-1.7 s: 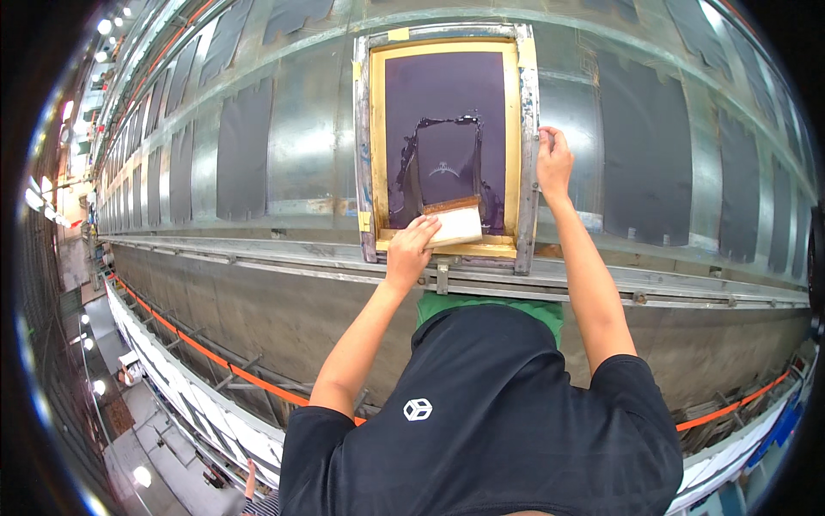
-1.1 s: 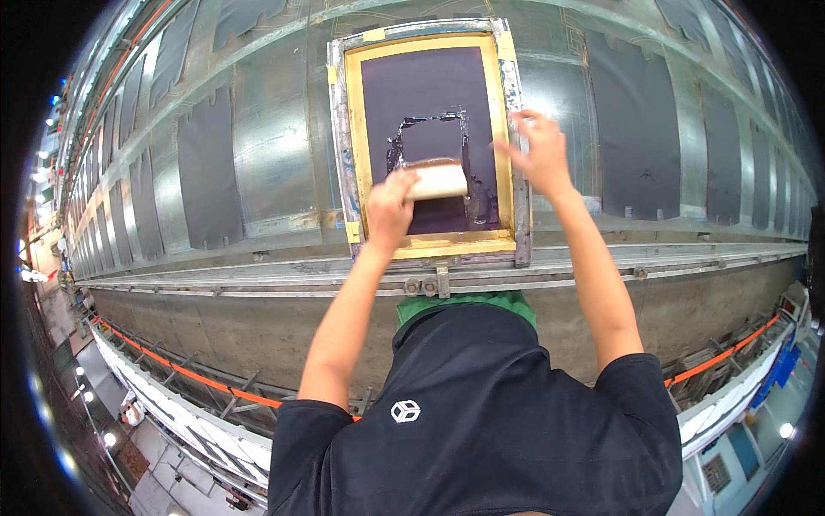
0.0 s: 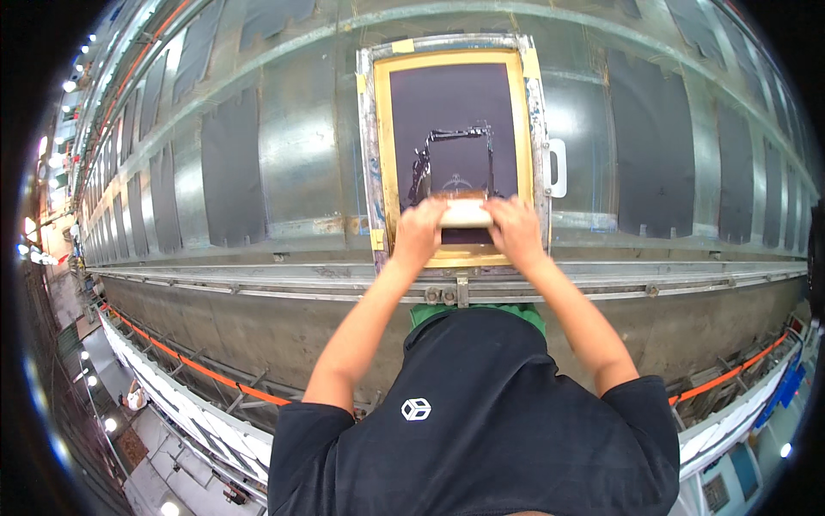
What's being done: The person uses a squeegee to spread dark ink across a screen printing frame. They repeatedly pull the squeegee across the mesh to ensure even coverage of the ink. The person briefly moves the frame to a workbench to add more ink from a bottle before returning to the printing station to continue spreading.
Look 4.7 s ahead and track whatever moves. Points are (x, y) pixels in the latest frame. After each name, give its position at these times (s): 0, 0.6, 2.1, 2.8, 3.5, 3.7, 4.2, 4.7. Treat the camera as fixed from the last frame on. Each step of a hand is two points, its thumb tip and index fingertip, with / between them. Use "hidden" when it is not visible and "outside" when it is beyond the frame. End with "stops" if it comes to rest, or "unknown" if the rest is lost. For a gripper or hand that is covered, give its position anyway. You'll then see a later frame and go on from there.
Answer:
wooden-handled squeegee: (462, 210) (465, 236) (246, 217) (240, 210) (252, 238) (256, 239) (216, 244) (192, 253)
screen printing frame: (454, 152) (456, 157) (253, 186) (253, 186) (253, 186) (256, 184) (205, 197) (182, 208)
left hand: (430, 221)/(446, 204) (436, 255)/(449, 235) (236, 231)/(236, 220) (231, 220)/(233, 208) (241, 250)/(243, 239) (246, 251)/(248, 239) (213, 258)/(210, 246) (188, 266)/(186, 256)
right hand: (493, 223)/(485, 204) (557, 125)/(556, 118) (268, 184)/(272, 163) (256, 219)/(247, 205) (283, 194)/(288, 174) (312, 152)/(318, 141) (237, 168)/(239, 163) (206, 187)/(209, 182)

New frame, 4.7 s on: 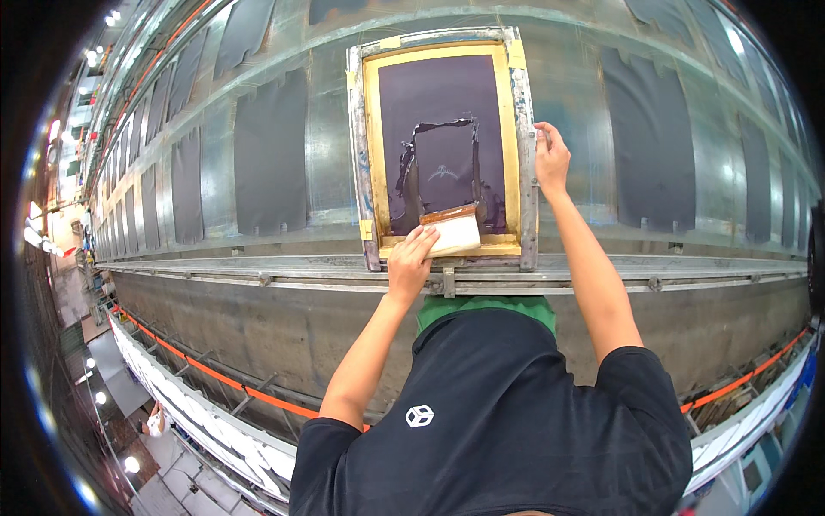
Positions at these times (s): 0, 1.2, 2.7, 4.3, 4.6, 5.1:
wooden-handled squeegee: (451, 231) (449, 153) (321, 230) (294, 164) (303, 229) (308, 236)
screen printing frame: (442, 148) (442, 147) (306, 164) (297, 168) stops
left hand: (426, 253)/(439, 234) (422, 166)/(434, 151) (305, 249)/(308, 230) (280, 174)/(285, 160) (286, 236)/(293, 222) (294, 250)/(297, 235)
right hand: (541, 131)/(538, 126) (480, 165)/(472, 146) (384, 133)/(386, 130) (312, 175)/(305, 159) (320, 240)/(313, 220) (374, 121)/(380, 118)

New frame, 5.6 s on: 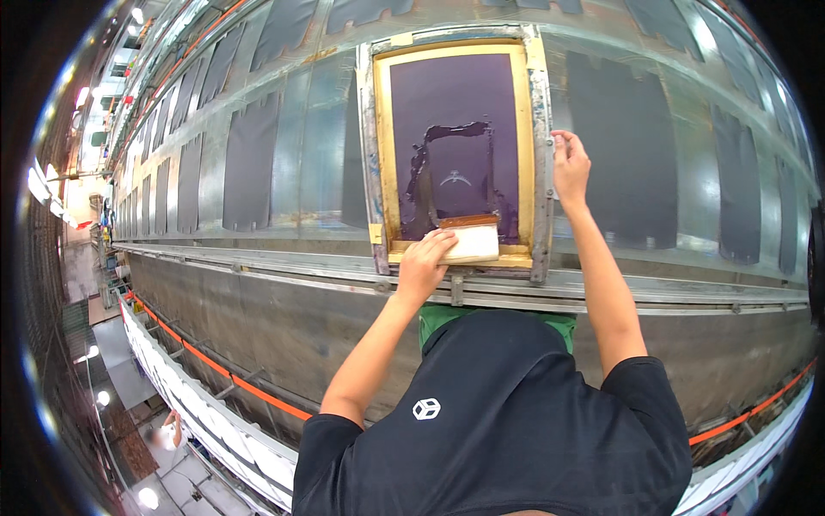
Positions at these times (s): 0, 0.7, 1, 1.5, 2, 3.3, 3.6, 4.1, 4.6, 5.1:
wooden-handled squeegee: (469, 240) (428, 249) (425, 162) (425, 206) (430, 218) (282, 229) (271, 251) (268, 194) (266, 222) (270, 211)
screen printing frame: (455, 151) (431, 162) (423, 156) (423, 156) (423, 156) (280, 172) (265, 175) stops
left hand: (444, 259)/(457, 238) (398, 259)/(411, 244) (398, 176)/(409, 159) (395, 215)/(410, 197) (401, 225)/(415, 210) (270, 246)/(271, 230) (258, 261)/(261, 248) (256, 206)/(258, 193) (255, 229)/(260, 217) (257, 217)/(263, 205)
right hand: (561, 136)/(557, 134) (523, 145)/(526, 139) (452, 179)/(455, 149) (456, 219)/(447, 196) (457, 233)/(451, 212) (345, 146)/(350, 145) (320, 153)/(324, 151) (288, 174)/(294, 153) (281, 229)/(273, 214) (282, 219)/(276, 204)

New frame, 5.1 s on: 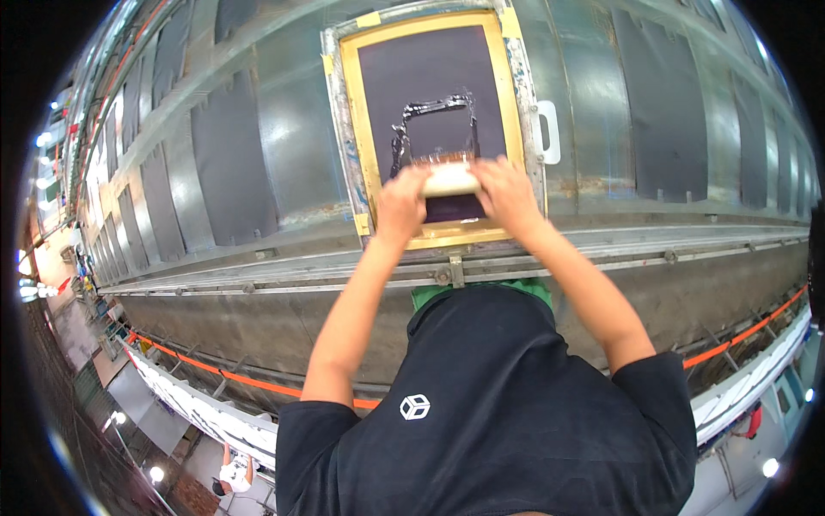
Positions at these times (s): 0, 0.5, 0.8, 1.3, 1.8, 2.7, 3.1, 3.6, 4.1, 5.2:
wooden-handled squeegee: (449, 178) (430, 125) (450, 190) (279, 230) (224, 209) (269, 257) (240, 185) (251, 211) (261, 233) (207, 255)
screen printing frame: (434, 126) (434, 122) (434, 122) (285, 161) (253, 167) (270, 167) (252, 177) (252, 177) (252, 177) (191, 209)
left hand: (412, 190)/(427, 171) (410, 143)/(417, 124) (420, 212)/(434, 194) (279, 248)/(269, 235) (231, 218)/(225, 216) (257, 267)/(258, 254) (234, 197)/(233, 184) (241, 221)/(242, 209) (248, 241)/(252, 228) (207, 270)/(200, 257)
right hand: (479, 188)/(470, 167) (530, 98)/(533, 87) (538, 80)/(535, 77) (352, 118)/(353, 115) (302, 138)/(305, 134) (313, 133)/(317, 127) (258, 196)/(246, 171) (273, 216)/(258, 203) (281, 240)/(269, 224) (214, 175)/(219, 170)

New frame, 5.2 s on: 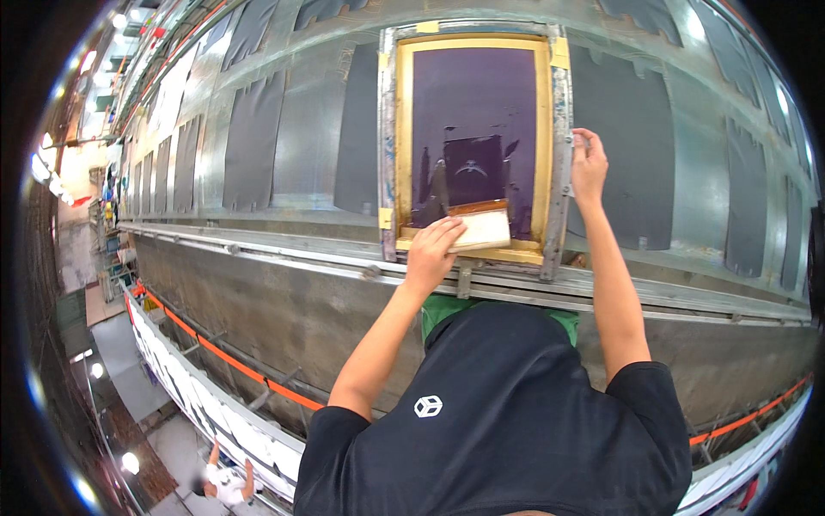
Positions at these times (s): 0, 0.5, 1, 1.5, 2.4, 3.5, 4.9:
wooden-handled squeegee: (480, 226) (417, 244) (423, 142) (424, 163) (421, 143) (269, 215) (269, 157)
screen printing frame: (473, 146) (420, 146) (420, 142) (420, 142) (432, 145) (268, 155) (268, 155)
left hand: (452, 247)/(466, 224) (390, 256)/(403, 239) (399, 153)/(408, 137) (396, 173)/(408, 156) (398, 155)/(406, 137) (256, 229)/(259, 215) (258, 165)/(263, 154)
right hand: (581, 135)/(577, 132) (520, 132)/(521, 130) (448, 160)/(444, 134) (453, 179)/(445, 159) (529, 137)/(531, 130) (322, 132)/(326, 130) (282, 163)/(276, 151)

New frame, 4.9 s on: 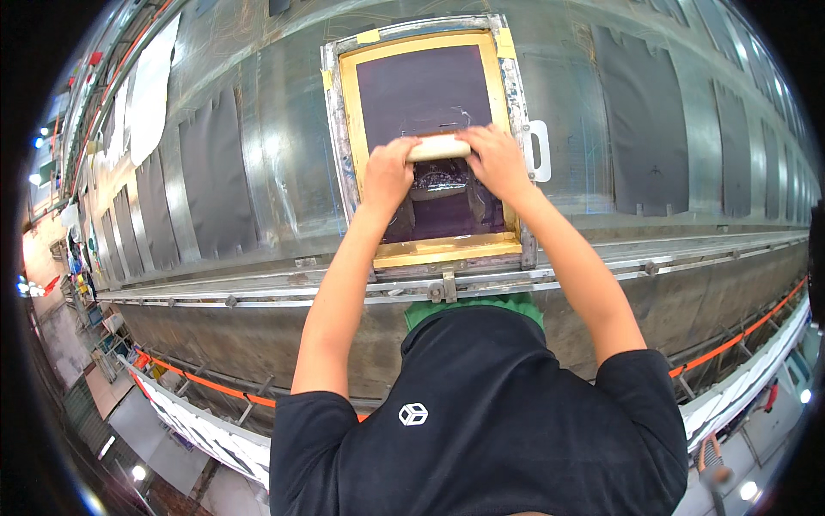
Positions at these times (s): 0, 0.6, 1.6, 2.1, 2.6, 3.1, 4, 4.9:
wooden-handled squeegee: (437, 147) (450, 217) (254, 254) (245, 250) (235, 224) (229, 197) (239, 228) (185, 272)
screen printing frame: (429, 143) (432, 143) (230, 194) (230, 196) (230, 196) (230, 196) (241, 186) (172, 221)
left hand: (406, 160)/(418, 142) (420, 236)/(434, 216) (245, 274)/(242, 257) (234, 266)/(235, 253) (226, 238)/(227, 223) (219, 208)/(222, 193) (230, 246)/(229, 232) (181, 282)/(178, 273)
right hand: (471, 156)/(460, 138) (532, 123)/(537, 112) (282, 160)/(285, 155) (277, 171)/(281, 157) (254, 232)/(243, 219) (245, 202)/(235, 190) (281, 145)/(285, 139) (191, 198)/(195, 193)

